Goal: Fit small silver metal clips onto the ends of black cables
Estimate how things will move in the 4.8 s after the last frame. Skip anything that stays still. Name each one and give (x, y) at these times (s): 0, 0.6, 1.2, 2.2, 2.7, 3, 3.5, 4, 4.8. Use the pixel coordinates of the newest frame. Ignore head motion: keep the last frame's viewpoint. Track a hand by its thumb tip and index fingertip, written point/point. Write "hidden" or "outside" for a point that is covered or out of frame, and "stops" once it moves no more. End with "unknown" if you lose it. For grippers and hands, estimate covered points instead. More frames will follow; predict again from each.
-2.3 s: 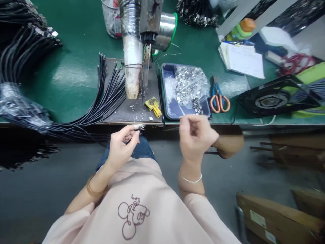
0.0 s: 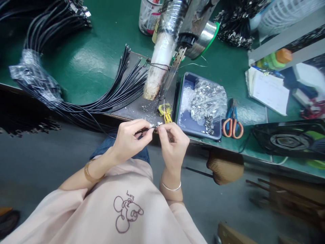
black cable: (144, 131) (144, 130) (143, 117) (143, 118) (142, 141) (132, 129) (125, 107) hidden hidden
black cable: hidden hidden hidden hidden hidden hidden hidden (134, 148) (140, 122)
small silver metal clip: (156, 127) (160, 127) (155, 118) (155, 118) (152, 141) (143, 128) hidden hidden hidden
small silver metal clip: hidden hidden hidden hidden hidden hidden (205, 124) (202, 127) (162, 121)
thin solder wire strand: (165, 110) (165, 109) hidden hidden (219, 130) (197, 77) (194, 75) (187, 82) (170, 96)
left hand: (151, 128)/(152, 134) (155, 128)/(159, 129) (154, 117)/(154, 120) (152, 118)/(151, 122) (150, 143)/(145, 148) (146, 131)/(144, 130) (131, 105)/(136, 107) (135, 154)/(136, 151) (161, 123)/(149, 126)
right hand: (160, 126)/(156, 134) (166, 126)/(164, 125) (159, 122)/(158, 125) (158, 122)/(157, 125) (223, 144)/(222, 138) (207, 121)/(209, 127) (201, 122)/(205, 128) (203, 123)/(211, 132) (163, 126)/(162, 127)

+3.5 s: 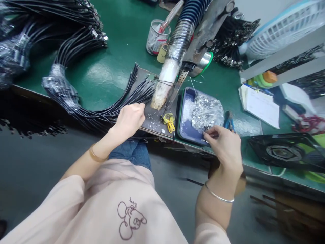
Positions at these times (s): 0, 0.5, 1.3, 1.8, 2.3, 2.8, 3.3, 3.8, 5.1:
black cable: hidden (142, 152) (149, 127) (149, 131) (151, 132) (154, 134) (143, 126) (150, 127) (148, 131)
small silver metal clip: (206, 133) (204, 135) (168, 128) (162, 130) (162, 132) (166, 135) (172, 130) (174, 133) (162, 133)
thin solder wire strand: (194, 90) (189, 95) (175, 107) (171, 111) (172, 111) (174, 113) (178, 121) (179, 121) (172, 122)
left hand: (139, 113)/(143, 115) (142, 157)/(143, 155) (168, 129)/(156, 132) (165, 135)/(159, 134) (161, 133)/(161, 136) (168, 136)/(161, 142) (161, 129)/(152, 127) (162, 132)/(156, 130) (160, 134)/(158, 136)
right hand: (202, 131)/(206, 137) (204, 131)/(212, 139) (169, 132)/(168, 133) (163, 132)/(162, 132) (166, 133)/(162, 134) (167, 136)/(166, 138) (177, 133)/(175, 134) (177, 135)/(177, 136) (165, 138)/(166, 137)

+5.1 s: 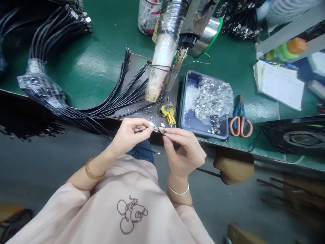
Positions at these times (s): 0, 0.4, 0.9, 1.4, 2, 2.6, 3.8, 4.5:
black cable: (143, 128) (143, 130) (144, 128) (144, 129) (144, 130) (143, 126) (147, 112) (145, 113)
small silver metal clip: (159, 129) (156, 131) (157, 129) (156, 132) (156, 133) (157, 127) (159, 112) (159, 114)
left hand: (156, 130)/(154, 133) (157, 134)/(152, 137) (157, 130)/(152, 134) (162, 133)/(151, 137) (159, 135)/(151, 139) (157, 128)/(154, 131) (160, 113)/(158, 115) (157, 114)/(158, 117)
right hand: (163, 135)/(162, 135) (164, 133)/(164, 133) (163, 131)/(163, 131) (158, 131)/(156, 133) (159, 131)/(155, 133) (160, 134)/(160, 133) (162, 117)/(160, 119) (161, 117)/(160, 120)

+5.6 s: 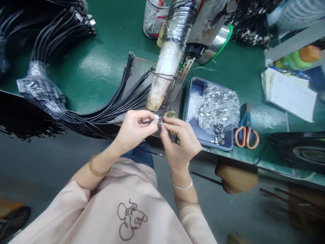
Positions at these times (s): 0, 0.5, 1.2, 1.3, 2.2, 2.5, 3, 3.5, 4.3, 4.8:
black cable: (146, 122) (146, 123) (145, 132) (144, 128) (148, 125) (147, 125) (147, 126) (148, 131) (149, 125) (148, 126)
small silver metal clip: (160, 123) (160, 125) (161, 134) (159, 129) (161, 123) (161, 122) (160, 124) (162, 130) (162, 122) (160, 124)
left hand: (159, 124)/(159, 127) (157, 125)/(158, 128) (162, 135)/(156, 138) (162, 134)/(157, 135) (159, 128)/(157, 127) (159, 126)/(157, 127) (157, 127)/(155, 130) (160, 133)/(159, 134) (163, 128)/(158, 125) (163, 128)/(157, 126)
right hand: (163, 125)/(160, 128) (163, 128)/(162, 132) (171, 132)/(168, 131) (179, 133)/(179, 131) (161, 127)/(160, 130) (162, 126)/(161, 129) (161, 130)/(160, 135) (181, 138)/(180, 138) (164, 127)/(164, 128) (163, 128)/(162, 133)

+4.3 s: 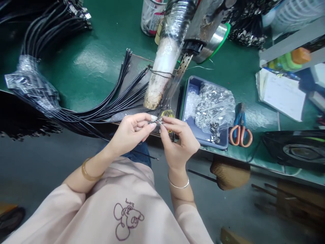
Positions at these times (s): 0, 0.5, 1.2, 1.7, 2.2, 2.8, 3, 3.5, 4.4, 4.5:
black cable: (146, 124) (145, 124) (144, 138) (143, 143) (143, 147) (142, 134) (145, 139) (145, 142) (143, 125) (143, 124)
small silver metal clip: (159, 121) (157, 123) (158, 140) (160, 143) (156, 155) (156, 132) (160, 136) (160, 138) (158, 125) (158, 124)
thin solder wire strand: hidden hidden hidden (180, 120) (190, 87) (185, 110) (176, 114) (175, 111) hidden hidden
left hand: (160, 127)/(155, 124) (160, 127)/(155, 124) (160, 140)/(150, 152) (155, 144)/(156, 148) (157, 157)/(152, 160) (156, 138)/(151, 136) (153, 139)/(150, 142) (152, 140)/(153, 144) (157, 127)/(154, 127) (157, 125)/(155, 126)
right hand: (161, 126)/(161, 127) (160, 127)/(159, 132) (168, 139)/(169, 141) (176, 141)/(175, 143) (187, 126)/(188, 128) (189, 135)/(189, 136) (166, 135)/(161, 138) (164, 135)/(159, 141) (161, 131)/(161, 136) (162, 129)/(162, 134)

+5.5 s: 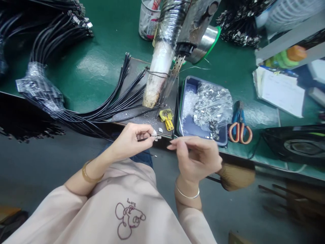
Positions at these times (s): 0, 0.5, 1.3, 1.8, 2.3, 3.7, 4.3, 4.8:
black cable: (144, 137) (142, 124) (142, 121) (142, 120) (143, 123) (138, 157) stops
small silver metal clip: (157, 138) (156, 124) (156, 121) (156, 120) (157, 122) (152, 163) stops
left hand: (155, 140)/(152, 143) (156, 125)/(154, 127) (157, 120)/(154, 124) (157, 119)/(154, 123) (156, 123)/(154, 125) (146, 165)/(150, 166) (148, 165)/(150, 168) (147, 164)/(152, 165)
right hand: (174, 139)/(178, 142) (161, 131)/(160, 135) (160, 128)/(160, 133) (161, 124)/(159, 127) (161, 128)/(161, 133) (162, 122)/(168, 132) stops

